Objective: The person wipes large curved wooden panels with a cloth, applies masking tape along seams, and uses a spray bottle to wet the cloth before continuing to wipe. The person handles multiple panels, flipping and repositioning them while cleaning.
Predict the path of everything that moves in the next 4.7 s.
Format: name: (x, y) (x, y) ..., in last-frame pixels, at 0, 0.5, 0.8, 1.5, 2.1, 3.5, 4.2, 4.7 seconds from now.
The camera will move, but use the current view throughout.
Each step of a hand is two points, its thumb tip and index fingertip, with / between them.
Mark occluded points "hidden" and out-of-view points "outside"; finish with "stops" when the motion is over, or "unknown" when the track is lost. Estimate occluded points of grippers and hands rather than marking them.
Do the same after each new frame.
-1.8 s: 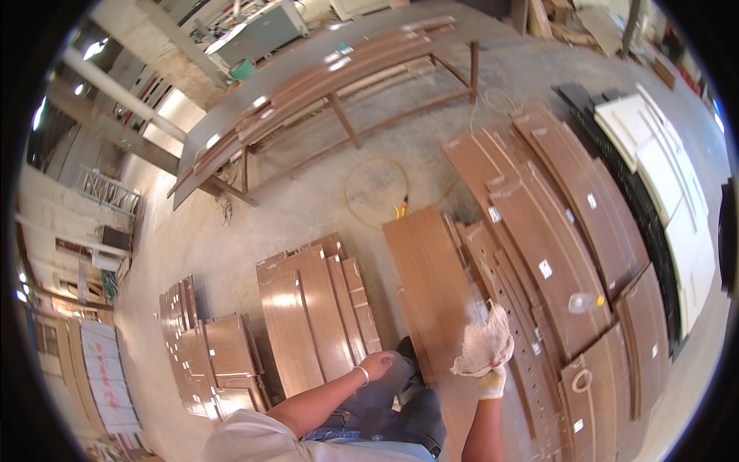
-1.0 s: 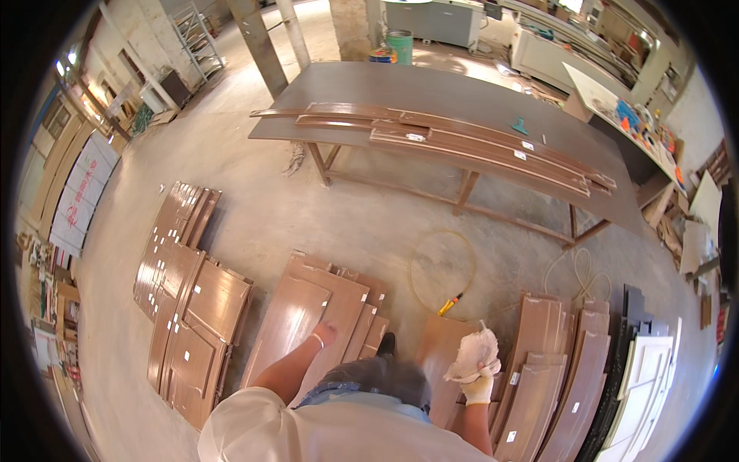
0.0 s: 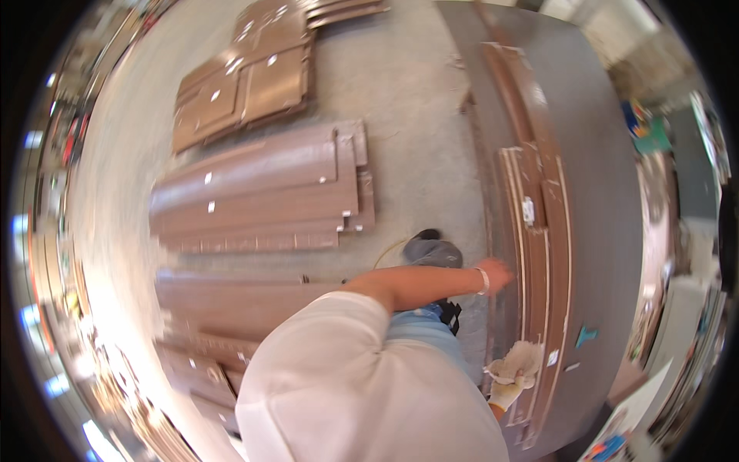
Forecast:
off-white wiping cloth: (517, 365) (550, 330) (549, 331) (479, 352) (439, 354) (453, 379) (523, 388) (520, 432)
narrow brown wooden strip: (558, 283) (564, 253) (555, 267) (551, 293) (559, 285) (562, 276) stops
long wide brown wooden panel: hidden hidden hidden (534, 234) (534, 234) (550, 298) (522, 317) (515, 340)
left hand: (494, 285)/(505, 280) (552, 265)/(561, 261) (541, 274)/(558, 269) (542, 252)/(556, 247) (560, 222)/(573, 217) (530, 256)/(558, 264) (513, 264)/(542, 266) (528, 318)/(547, 305)
right hand: (522, 372)/(521, 361) (560, 342)/(557, 334) (554, 340)/(550, 334) (476, 366)/(480, 359) (432, 356)/(435, 357) (450, 386)/(451, 386) (513, 383)/(516, 393) (511, 435)/(515, 436)

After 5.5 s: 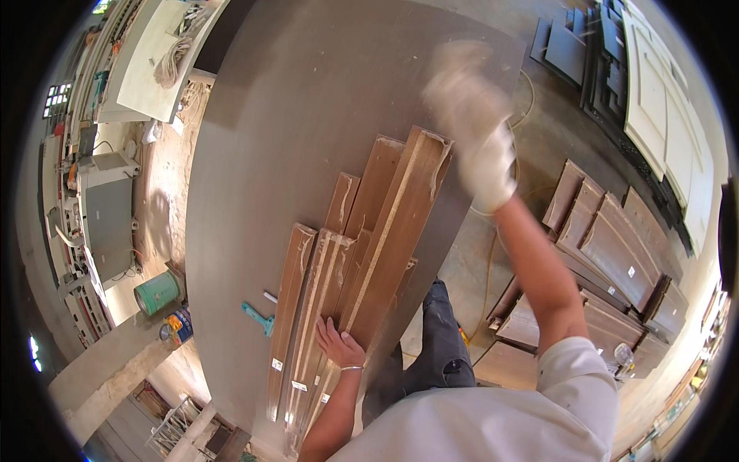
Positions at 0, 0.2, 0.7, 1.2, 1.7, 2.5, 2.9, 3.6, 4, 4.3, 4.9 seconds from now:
off-white wiping cloth: (462, 92) (388, 269) (399, 264) (389, 270) (383, 329) (376, 311) (356, 309) (374, 314) (355, 306) (358, 312) (413, 147)
long wide brown wooden panel: (365, 306) (360, 315) (361, 316) (358, 325) (367, 303) stops
left hand: (344, 331)/(328, 318) (344, 330)/(329, 317) (345, 330)/(330, 317) (346, 328)/(330, 315) (344, 316)/(328, 301) (432, 185)/(423, 191) (478, 271)/(471, 264) (419, 163)/(409, 163) (450, 271)/(444, 267) (485, 285)/(480, 280) (415, 347)/(412, 348)
right hand: (455, 131)/(450, 109) (402, 276)/(387, 261) (403, 261)/(388, 250) (388, 275)/(373, 255) (395, 344)/(380, 336) (367, 326)/(357, 306) (362, 325)/(357, 307) (364, 327)/(352, 302) (360, 323)/(354, 307) (370, 324)/(358, 304) (429, 160)/(426, 138)

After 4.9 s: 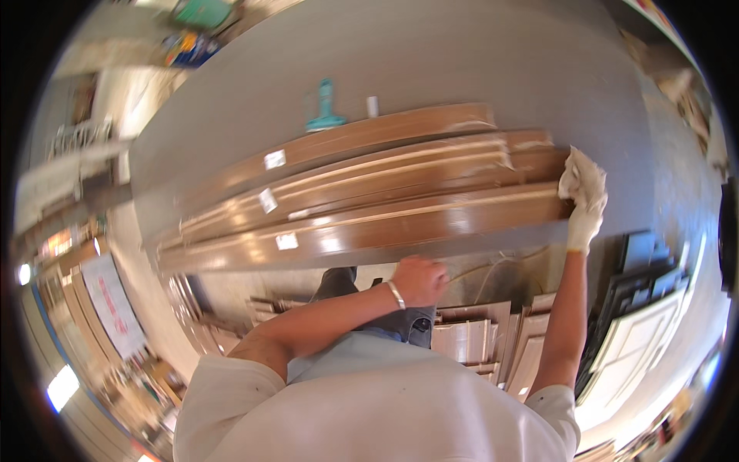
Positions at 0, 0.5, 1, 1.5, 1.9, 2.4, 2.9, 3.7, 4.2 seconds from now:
off-white wiping cloth: (581, 179) (269, 238) (188, 250) (179, 254) (151, 253) (173, 275) (215, 272) (267, 266) (289, 261)
long wide brown wooden panel: (346, 232) (346, 232) (346, 232) (314, 187) (302, 188) (319, 187) (309, 226) (324, 229) (318, 229)
left hand: (442, 280)/(438, 279) (268, 283)/(256, 270) (194, 269)/(198, 258) (190, 261)/(190, 248) (191, 266)/(186, 256) (196, 269)/(189, 257) (183, 277)/(183, 267) (195, 258)/(188, 251) (193, 248)/(192, 248)
right hand: (581, 196)/(589, 186) (276, 252)/(269, 233) (194, 257)/(187, 250) (183, 260)/(179, 256) (152, 257)/(156, 255) (177, 282)/(174, 282) (217, 279)/(215, 274) (269, 273)/(262, 261) (286, 267)/(292, 253)

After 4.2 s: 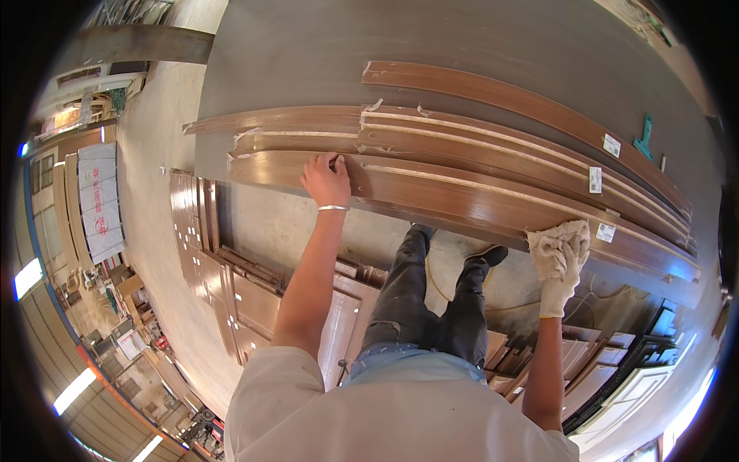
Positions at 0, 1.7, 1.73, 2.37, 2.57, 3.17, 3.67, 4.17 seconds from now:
off-white wiping cloth: (559, 248) (625, 310) (630, 323) (662, 243) (591, 235) (555, 220) (629, 269) (645, 235)
long wide brown wooden panel: (491, 206) (542, 209) (548, 208) (544, 203) (538, 201) (549, 211) (589, 223) (595, 222)
left hand: (340, 159)/(336, 158) (403, 196)/(418, 169) (425, 198)/(442, 168) (482, 211)/(506, 176) (481, 217)/(504, 182) (473, 218)/(501, 189) (555, 235)/(583, 198) (570, 233)/(594, 193)
right hand: (556, 256)/(564, 241) (607, 290)/(615, 287) (611, 297)/(617, 296) (649, 250)/(651, 246) (582, 236)/(590, 219) (541, 239)/(549, 220) (609, 262)/(617, 256) (635, 245)/(647, 228)

